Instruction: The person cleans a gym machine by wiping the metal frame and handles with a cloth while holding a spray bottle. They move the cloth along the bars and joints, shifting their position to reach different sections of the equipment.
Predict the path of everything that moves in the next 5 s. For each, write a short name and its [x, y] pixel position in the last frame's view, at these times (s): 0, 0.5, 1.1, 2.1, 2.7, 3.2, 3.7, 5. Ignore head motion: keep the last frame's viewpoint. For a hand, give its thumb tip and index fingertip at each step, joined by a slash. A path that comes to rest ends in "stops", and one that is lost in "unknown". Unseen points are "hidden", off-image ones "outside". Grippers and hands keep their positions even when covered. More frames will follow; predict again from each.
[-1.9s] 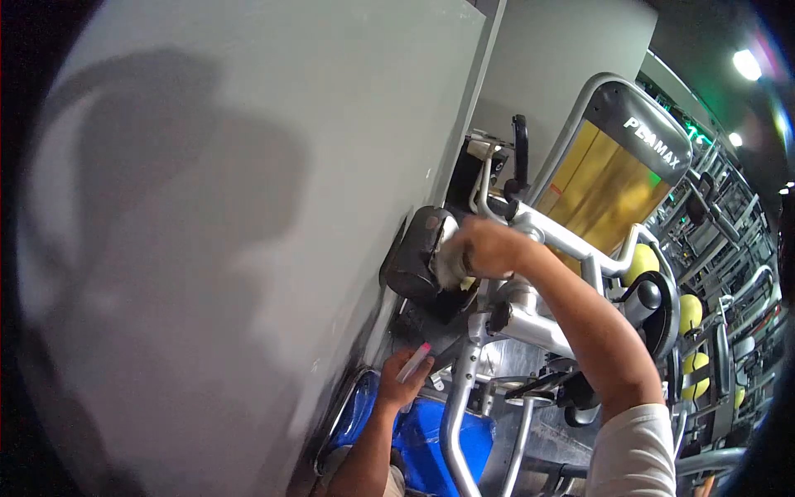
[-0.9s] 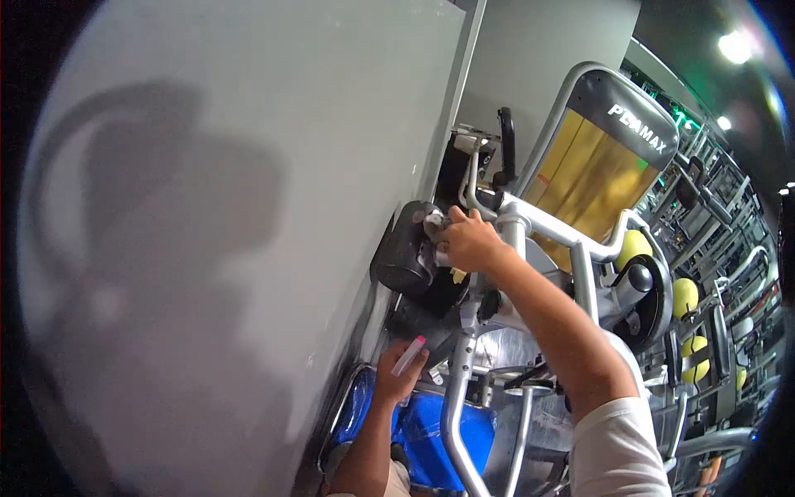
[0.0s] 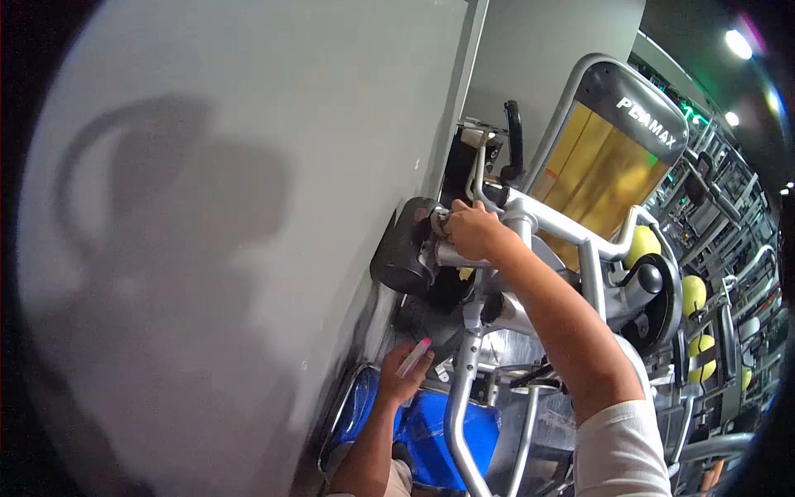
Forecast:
clear spray bottle with pink nozzle: [414, 359] [411, 358] [410, 362] [407, 360] [379, 357] [378, 355] [389, 355] [386, 354]
grey cleaning cloth: [440, 225] [442, 216] [447, 210] [473, 282] [411, 309] [425, 350] [471, 337] [515, 336]
left hand: [432, 355]/[426, 358] [430, 353]/[424, 356] [430, 355]/[424, 358] [426, 351]/[422, 355] [393, 341]/[391, 346] [392, 340]/[391, 347] [402, 341]/[400, 346] [402, 341]/[399, 347]
right hand: [459, 242]/[454, 232] [457, 224]/[459, 224] [449, 209]/[452, 204] [490, 288]/[486, 272] [444, 271]/[438, 269] [443, 338]/[430, 332] [482, 326]/[475, 313] [515, 359]/[525, 323]

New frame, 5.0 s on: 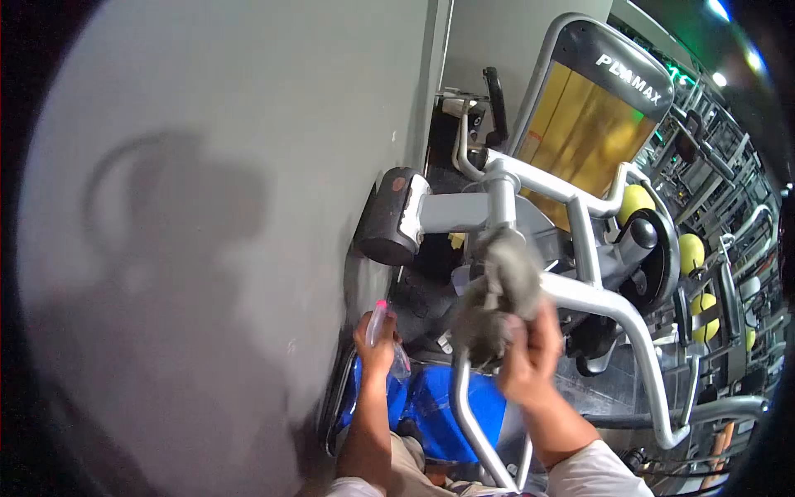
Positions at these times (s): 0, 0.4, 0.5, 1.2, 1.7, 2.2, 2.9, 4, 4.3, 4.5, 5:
clear spray bottle with pink nozzle: [378, 329] [384, 329] [390, 329] [399, 332] [391, 326] [403, 329] [399, 329] [393, 333] [394, 330] stops
grey cleaning cloth: [499, 298] [570, 290] [549, 277] [574, 221] [531, 173] [528, 171] [561, 187] [513, 159] [582, 198] [529, 170] [585, 199]
left hand: [393, 314]/[390, 321] [398, 314]/[395, 322] [404, 316]/[402, 321] [417, 322]/[411, 328] [408, 318]/[402, 322] [420, 321]/[413, 325] stops
right hand: [503, 322]/[508, 283] [576, 317]/[572, 282] [544, 305]/[539, 268] [569, 218]/[571, 201] [542, 179]/[533, 162] [538, 160]/[536, 158] [568, 185]/[562, 178] [511, 156]/[515, 151] [583, 182]/[585, 184] [531, 151]/[534, 154] [587, 184]/[589, 186]

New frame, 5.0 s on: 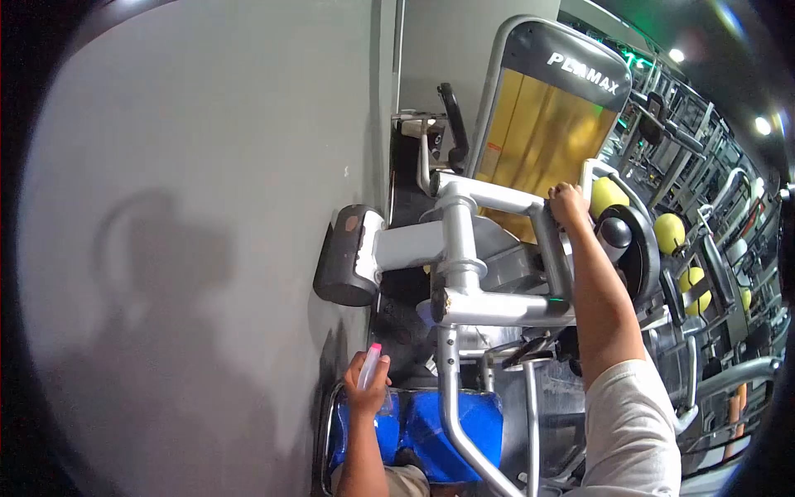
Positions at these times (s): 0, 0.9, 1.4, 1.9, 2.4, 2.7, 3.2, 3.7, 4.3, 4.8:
clear spray bottle with pink nozzle: [369, 369] [364, 370] [372, 370] [370, 366] [371, 370] [371, 370] [377, 374] [384, 376] stops
grey cleaning cloth: [550, 206] [466, 177] [501, 193] [528, 197] [550, 249] [531, 203] [562, 266] [545, 212] [568, 262] [534, 206]
left hand: [386, 358]/[382, 365] [380, 359]/[375, 365] [388, 360]/[383, 364] [385, 356]/[380, 362] [387, 360]/[384, 364] [388, 360]/[384, 366] [396, 362]/[390, 367] [403, 367]/[395, 374] [405, 366]/[398, 371] [403, 364]/[397, 368]
right hand: [550, 191]/[552, 192] [458, 169]/[468, 170] [499, 168]/[507, 173] [524, 181]/[532, 182] [539, 252]/[547, 237] [533, 189]/[541, 184] [560, 255]/[564, 248] [536, 216]/[548, 195] [565, 269]/[572, 254] [530, 207]/[537, 193]

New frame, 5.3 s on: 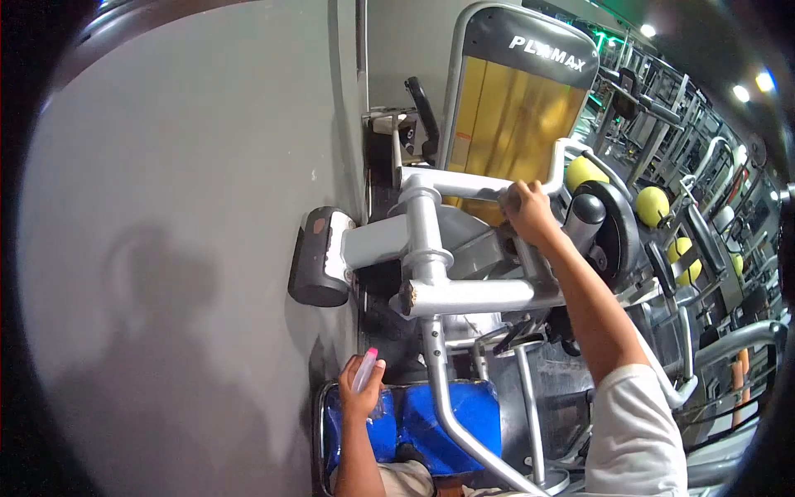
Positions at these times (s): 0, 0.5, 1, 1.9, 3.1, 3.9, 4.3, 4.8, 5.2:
clear spray bottle with pink nozzle: [364, 373] [365, 372] [364, 367] [365, 368] [359, 365] [362, 369] [357, 368] [382, 424] outside
grey cleaning cloth: [509, 200] [545, 253] [498, 187] [500, 194] [545, 233] [520, 236] [512, 199] [574, 308] [604, 301]
left hand: [382, 361]/[377, 367] [383, 360]/[378, 365] [381, 358]/[376, 362] [380, 356]/[376, 360] [373, 352]/[369, 357] [378, 357]/[373, 361] [374, 355]/[369, 359] [384, 398]/[379, 401] outside/[424, 496]
right hand: [505, 202]/[511, 188] [546, 261]/[552, 247] [498, 172]/[510, 163] [496, 203]/[497, 188] [551, 229]/[548, 234] [517, 242]/[516, 221] [507, 200]/[509, 187] [573, 318]/[575, 306] [603, 313]/[601, 302]

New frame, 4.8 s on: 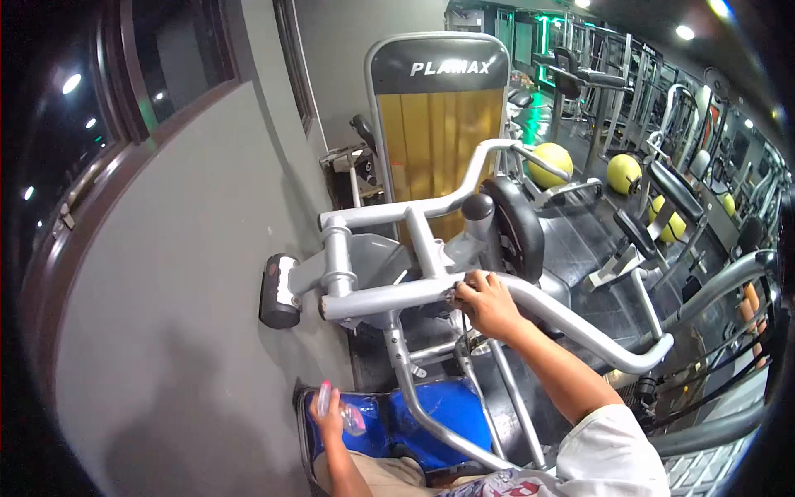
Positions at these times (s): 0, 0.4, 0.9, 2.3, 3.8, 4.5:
clear spray bottle with pink nozzle: [338, 410] [370, 482] [481, 454] outside [469, 489] outside
grey cleaning cloth: [460, 296] [499, 284] [627, 336] [585, 322] [597, 339] [574, 328]
left hand: [335, 389]/[333, 392] [363, 459]/[359, 460] [485, 436]/[480, 436] [499, 490]/[493, 488] [481, 477]/[477, 475] outside
right hand: [461, 304]/[460, 294] [501, 295]/[497, 286] [624, 338]/[626, 333] [583, 320]/[587, 314] [597, 356]/[586, 344] [575, 346]/[564, 338]

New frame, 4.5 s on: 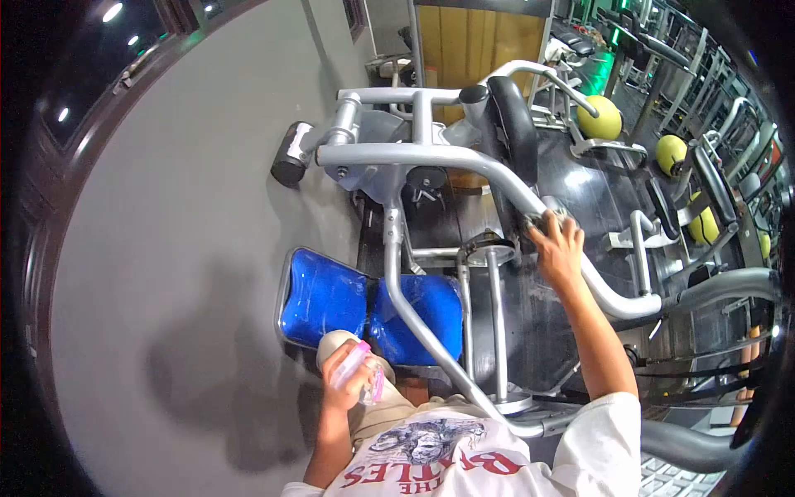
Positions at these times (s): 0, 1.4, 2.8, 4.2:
clear spray bottle with pink nozzle: [358, 372] [386, 419] outside outside
grey cleaning cloth: [544, 222] [476, 372] outside outside
left hand: [370, 362]/[369, 359] [398, 409]/[395, 405] outside outside
right hand: [543, 243]/[532, 230] [473, 381]/[471, 361] outside outside

